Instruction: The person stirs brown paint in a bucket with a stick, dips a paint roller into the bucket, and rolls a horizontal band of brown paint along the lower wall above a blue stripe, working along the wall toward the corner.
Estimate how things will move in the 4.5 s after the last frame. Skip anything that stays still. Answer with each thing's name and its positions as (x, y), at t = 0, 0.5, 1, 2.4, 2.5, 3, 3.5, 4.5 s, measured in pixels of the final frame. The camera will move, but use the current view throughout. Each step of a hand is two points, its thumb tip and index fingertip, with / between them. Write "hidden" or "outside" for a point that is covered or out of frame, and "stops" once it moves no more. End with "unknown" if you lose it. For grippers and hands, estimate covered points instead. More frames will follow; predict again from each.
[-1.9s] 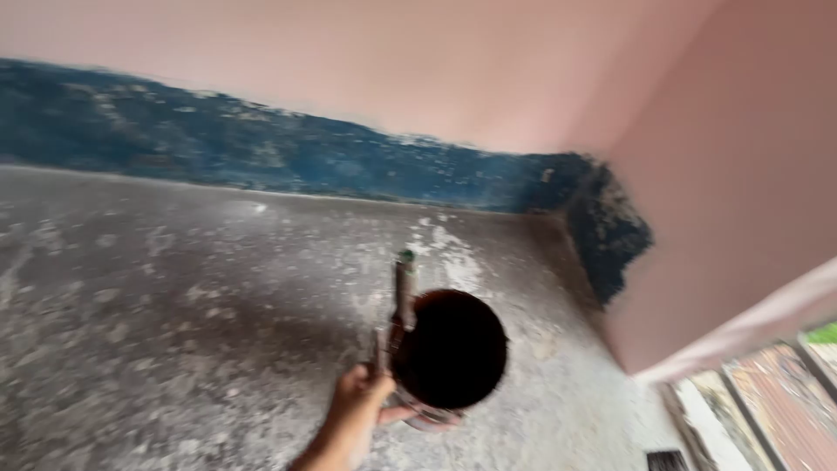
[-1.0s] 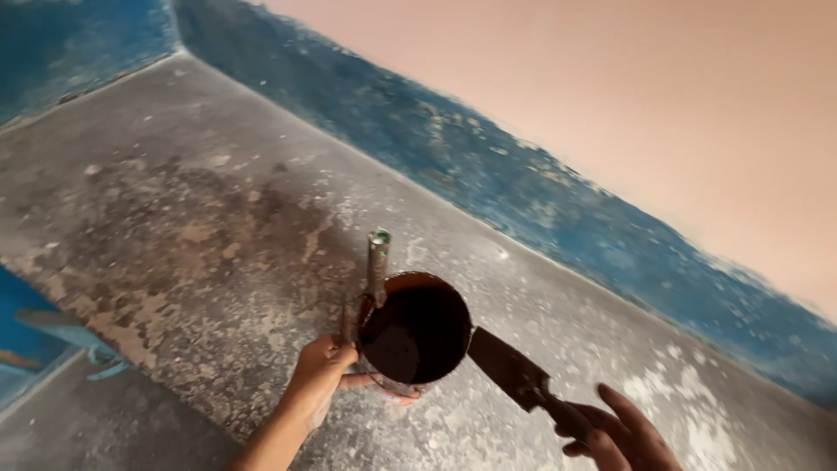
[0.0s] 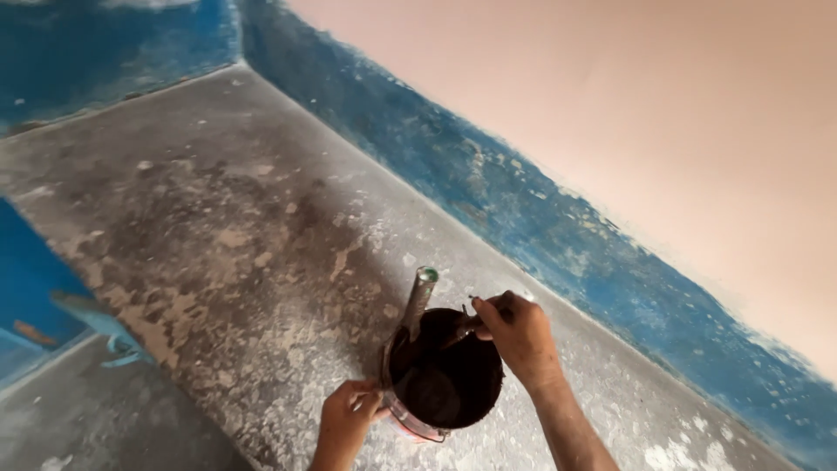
paint bucket: (442, 373) (429, 375) (426, 381) (412, 375) (414, 378) (413, 373) (411, 375) (402, 365)
small paint roller: (415, 314) (415, 314) (397, 322) (460, 390) (465, 400) hidden hidden (464, 413)
brown paintbrush: (466, 327) (447, 324) hidden (442, 320) stops
left hand: (375, 396)/(376, 396) (370, 391)/(372, 394) (373, 394)/(376, 397) (363, 390)/(369, 392) (363, 392)/(368, 393) (361, 390)/(366, 390) (359, 391)/(363, 392) (339, 357)/(344, 361)
right hand: (480, 306)/(485, 315) (442, 307)/(465, 312) (412, 320)/(400, 285) (469, 393)/(485, 386) (461, 398)/(478, 387) (463, 387)/(471, 385) (468, 389)/(473, 390) (509, 432)/(503, 433)

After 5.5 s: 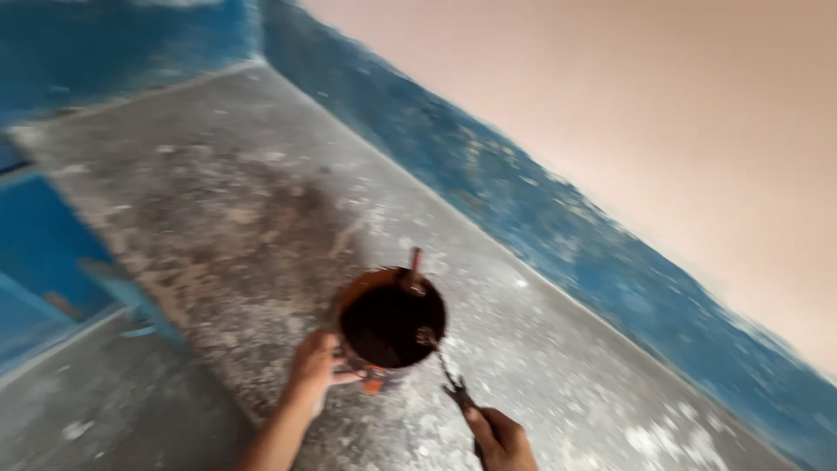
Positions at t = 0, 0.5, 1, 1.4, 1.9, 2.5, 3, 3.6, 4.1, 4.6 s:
paint bucket: (390, 326) (336, 281) (306, 266) (303, 267) (308, 259) (319, 266) stops
small paint roller: (452, 382) (406, 348) (368, 286) (358, 293) (369, 273) (331, 251) (325, 244) (333, 247) (332, 250) (340, 251)
brown paintbrush: (413, 275) (354, 232) (315, 214) (314, 214) (316, 207) (330, 209) stops
left hand: (330, 337)/(339, 337) (277, 295)/(297, 301) (254, 276)/(270, 286) (252, 275)/(268, 281) (255, 279)/(269, 286) (229, 362)/(245, 362) (235, 379)/(242, 390) (202, 428)/(203, 431) (210, 429)/(215, 440) (213, 419)/(217, 425)
right hand: (473, 410)/(469, 420) (421, 379)/(417, 390) (386, 323)/(379, 330) (369, 314)/(367, 323) (388, 299)/(385, 314) (342, 267)/(356, 259) (342, 259)/(352, 241) (354, 258)/(359, 238) (350, 256)/(349, 237) (362, 259)/(365, 236)

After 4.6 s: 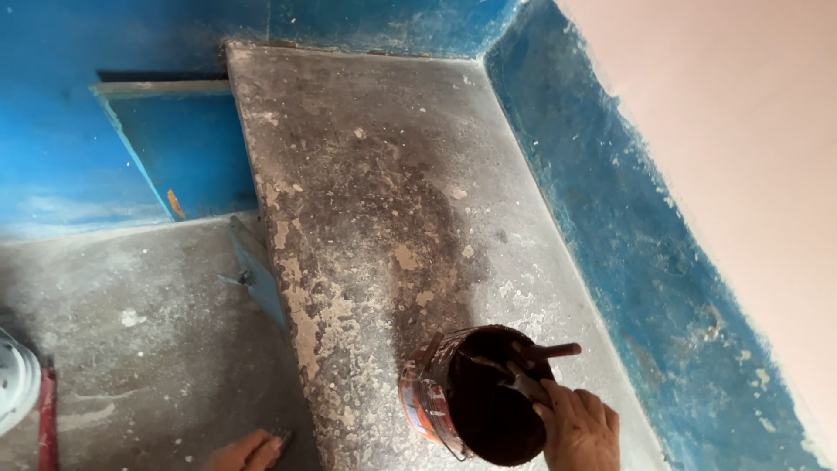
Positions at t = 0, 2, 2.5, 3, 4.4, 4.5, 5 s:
small paint roller: (510, 375) (533, 388) (546, 460) (504, 469) (473, 421) (471, 446) (480, 446)
right hand: (537, 408)/(547, 377) (560, 426)/(566, 406) outside outside (426, 449)/(458, 450) outside outside

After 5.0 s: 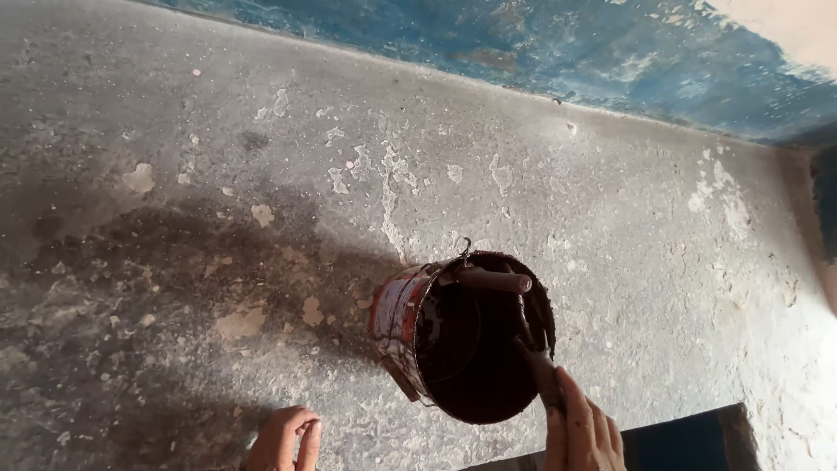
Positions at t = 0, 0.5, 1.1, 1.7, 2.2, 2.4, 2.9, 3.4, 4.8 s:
small paint roller: (534, 351) (517, 342) (500, 349) (506, 337) (514, 333) (510, 331) (505, 337) (521, 343) (524, 319)
brown paintbrush: (481, 279) (481, 279) (481, 279) (481, 279) (481, 279) (481, 279) (481, 279) (481, 279) (419, 312)
left hand: (314, 425)/(309, 417) (311, 427)/(307, 420) (309, 425)/(303, 417) (307, 424)/(302, 417) (305, 424)/(300, 417) (303, 423)/(301, 415) (305, 422)/(299, 410) (298, 419)/(297, 408) (440, 377)/(442, 381)
right hand: (558, 410)/(568, 374) (547, 395)/(551, 360) (537, 405)/(541, 363) (540, 388)/(543, 348) (550, 385)/(550, 346) (542, 381)/(543, 340) (541, 385)/(540, 343) (557, 394)/(560, 355) (574, 357)/(561, 321)

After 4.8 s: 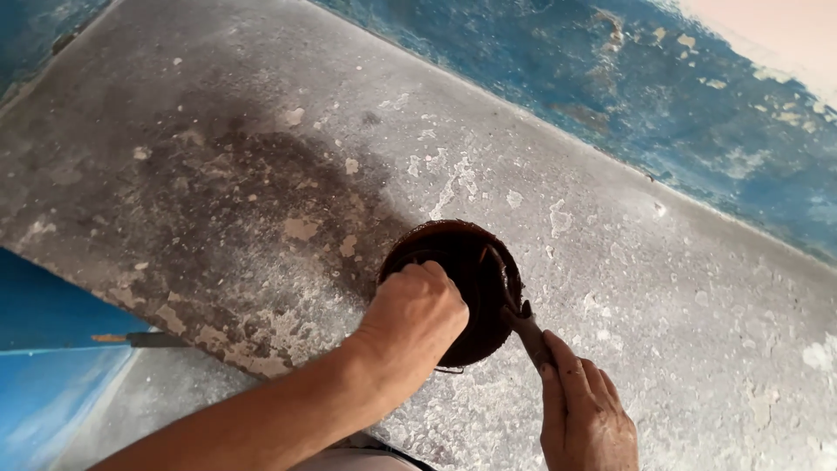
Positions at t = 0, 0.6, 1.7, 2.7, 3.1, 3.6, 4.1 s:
small paint roller: (515, 311) (518, 310) (482, 294) (492, 327) (517, 363) (516, 359) (522, 353)
brown paintbrush: (421, 260) (431, 276) (437, 281) (428, 284) (428, 283) (433, 280) hidden
left hand: (403, 298)/(401, 299) (411, 307)/(415, 292) (409, 313)/(416, 294) (405, 315)/(409, 293) (406, 302)/(411, 286) (439, 294)/(429, 299) (415, 311)/(408, 314)
right hand: (551, 369)/(556, 333) (534, 370)/(545, 326) (487, 368)/(501, 309) (522, 398)/(527, 354) (544, 443)/(556, 415) (550, 432)/(558, 403) (565, 422)/(568, 394)

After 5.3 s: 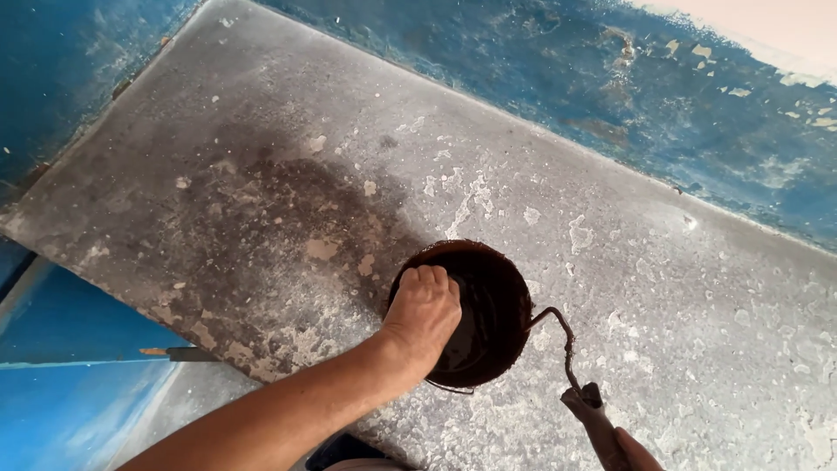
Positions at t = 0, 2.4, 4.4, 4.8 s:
left hand: (407, 324)/(419, 291) (450, 308)/(448, 305) (406, 295)/(409, 285) (395, 293)/(394, 282)

